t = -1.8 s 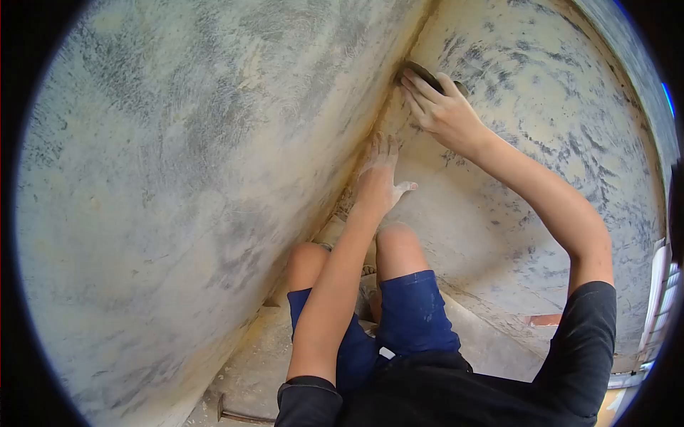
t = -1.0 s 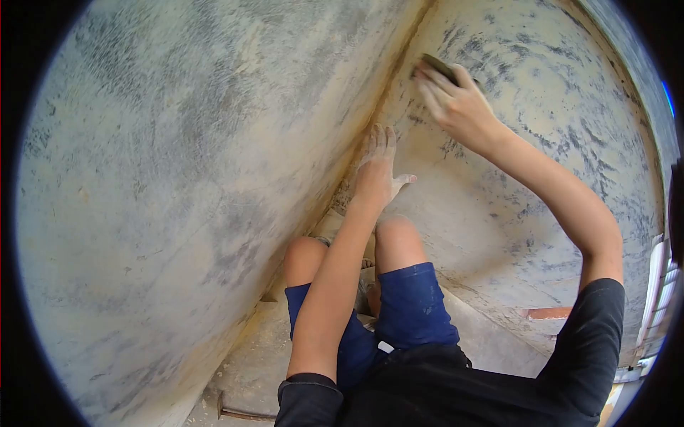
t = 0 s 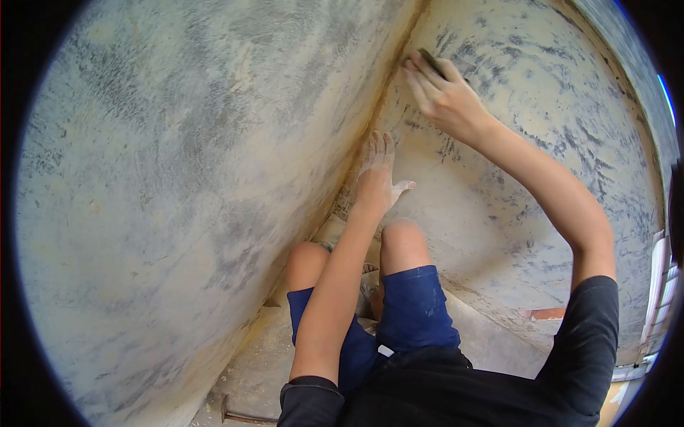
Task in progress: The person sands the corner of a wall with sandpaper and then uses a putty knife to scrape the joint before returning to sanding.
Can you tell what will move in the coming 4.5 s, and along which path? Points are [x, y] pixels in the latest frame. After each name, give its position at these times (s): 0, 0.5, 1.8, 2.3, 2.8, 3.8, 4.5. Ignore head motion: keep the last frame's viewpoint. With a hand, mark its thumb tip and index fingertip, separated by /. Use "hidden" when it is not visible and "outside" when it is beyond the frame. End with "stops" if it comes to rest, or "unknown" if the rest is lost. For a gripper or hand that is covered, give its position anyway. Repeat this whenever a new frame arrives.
folded gray-green sandpaper: [431, 65] [418, 64] [444, 56] [453, 55] [441, 76] [423, 101] [432, 88]
right hand: [431, 91]/[412, 67] [426, 89]/[406, 69] [444, 79]/[429, 61] [447, 77]/[432, 59] [457, 94]/[439, 68] [430, 115]/[412, 87] [444, 100]/[425, 74]

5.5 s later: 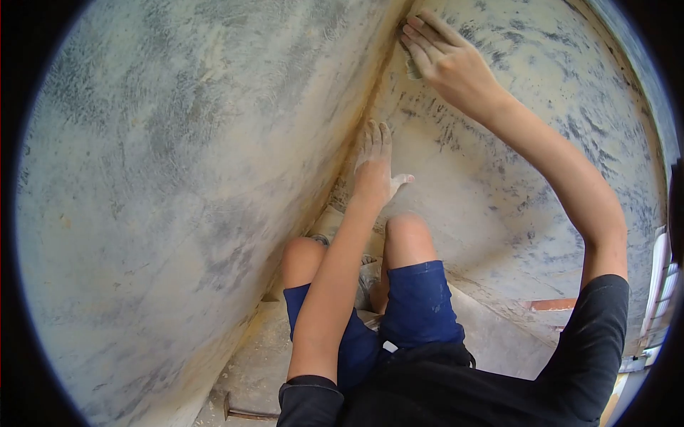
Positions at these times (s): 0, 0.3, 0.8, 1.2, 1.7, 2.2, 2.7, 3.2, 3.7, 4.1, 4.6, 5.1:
folded gray-green sandpaper: [418, 46] [424, 35] [438, 38] [442, 51] [440, 94] [418, 86] [409, 82] [437, 107] [425, 100] [430, 99] [408, 82] [414, 82]
right hand: [435, 60]/[415, 35] [433, 53]/[411, 28] [441, 61]/[424, 33] [440, 71]/[426, 43] [438, 117]/[423, 87] [418, 105]/[402, 79] [413, 103]/[400, 77] [433, 124]/[423, 99] [425, 114]/[410, 89] [428, 112]/[416, 84] [407, 96]/[393, 69] [414, 99]/[401, 71]

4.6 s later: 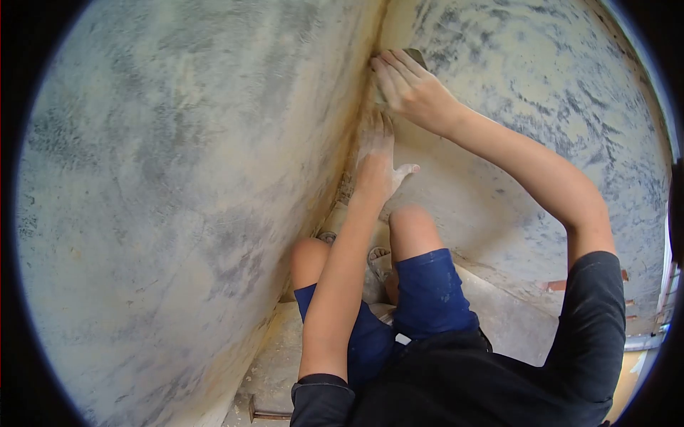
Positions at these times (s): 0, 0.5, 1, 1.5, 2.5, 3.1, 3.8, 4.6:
folded gray-green sandpaper: [399, 73] [404, 71] [427, 83] [419, 78] [403, 70] [413, 76] [416, 73] [422, 81]
right hand: [399, 86]/[381, 61] [406, 88]/[389, 62] [425, 99]/[408, 71] [420, 95]/[403, 68] [403, 86]/[388, 60] [412, 90]/[395, 64] [416, 89]/[399, 61] [420, 96]/[404, 71]

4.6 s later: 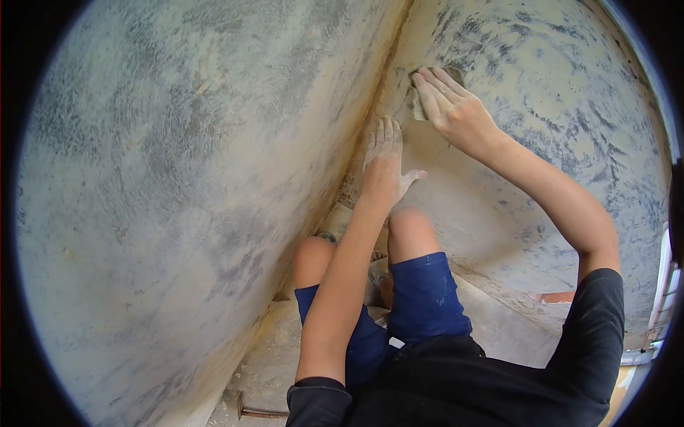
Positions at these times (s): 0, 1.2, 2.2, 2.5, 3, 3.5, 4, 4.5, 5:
folded gray-green sandpaper: [437, 89] [425, 82] [426, 87] [412, 79] [403, 136] [411, 149] [403, 153] [404, 129] [421, 127]
left hand: [423, 171]/[393, 122] [419, 168]/[391, 122] [416, 176]/[389, 125] [412, 163]/[391, 124] [390, 135]/[384, 130] [403, 142]/[384, 140] [404, 144]/[394, 138] [392, 116]/[389, 112] [405, 104]/[402, 102]
right hand: [434, 103]/[420, 76] [421, 97]/[410, 68] [423, 105]/[412, 74] [404, 93]/[394, 63] [404, 133]/[404, 127] [419, 153]/[412, 141] [401, 168]/[405, 120] [417, 146]/[427, 143] [426, 133]/[433, 140]

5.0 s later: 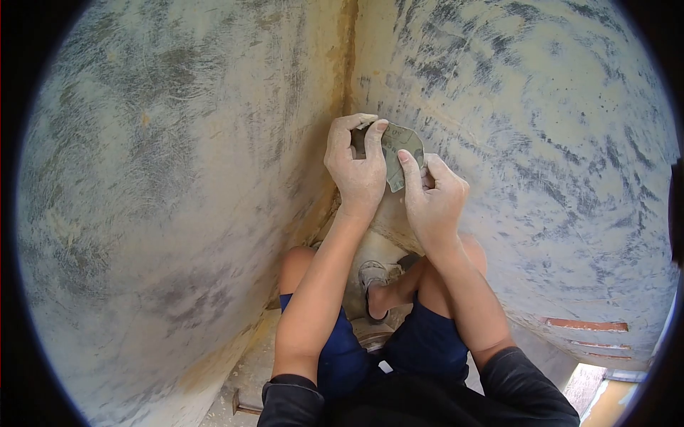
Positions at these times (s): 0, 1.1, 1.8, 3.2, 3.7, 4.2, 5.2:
folded gray-green sandpaper: [395, 151] [381, 106] [370, 102] [365, 90] [361, 86] [358, 84] [367, 76]
left hand: [376, 123]/[372, 120] [366, 83]/[362, 89] [395, 121]/[391, 118] [395, 98]/[382, 83] [395, 93]/[383, 79] [393, 89]/[381, 72] [390, 88]/[379, 76]
right hand: [402, 159]/[412, 167] [405, 125]/[413, 115] [390, 145]/[396, 132] [453, 159]/[460, 143] [447, 158]/[452, 140] [446, 151]/[447, 132] [467, 167]/[461, 143]

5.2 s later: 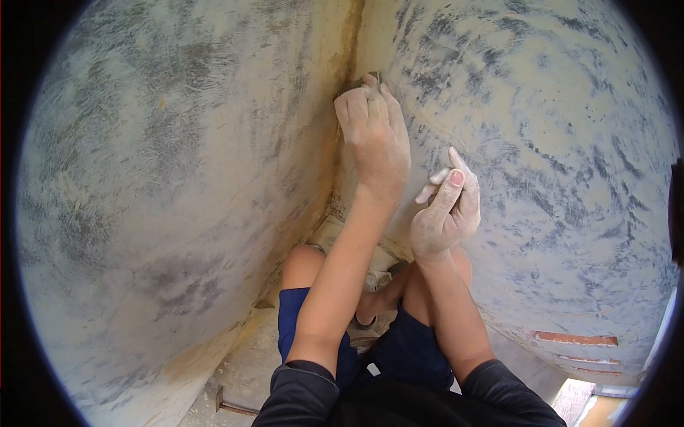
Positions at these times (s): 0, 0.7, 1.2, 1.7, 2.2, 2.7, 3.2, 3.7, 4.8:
folded gray-green sandpaper: [367, 83] [372, 86] [362, 89] [361, 79] [365, 87] [366, 66] [373, 78] [368, 74] [355, 212]
left hand: [388, 96]/[378, 84] [392, 95]/[386, 95] [392, 97]/[385, 91] [389, 90]/[380, 75] [390, 96]/[383, 86] [385, 82]/[383, 85] [386, 92]/[385, 102] [388, 88]/[378, 69] [337, 169]/[334, 187]
right hand: [456, 173]/[452, 151] [450, 162]/[449, 142] [445, 167]/[444, 145] [445, 166]/[441, 148] [439, 167]/[434, 147] [430, 162]/[427, 144] [438, 168]/[435, 148] [446, 167]/[442, 146] [376, 218]/[384, 220]

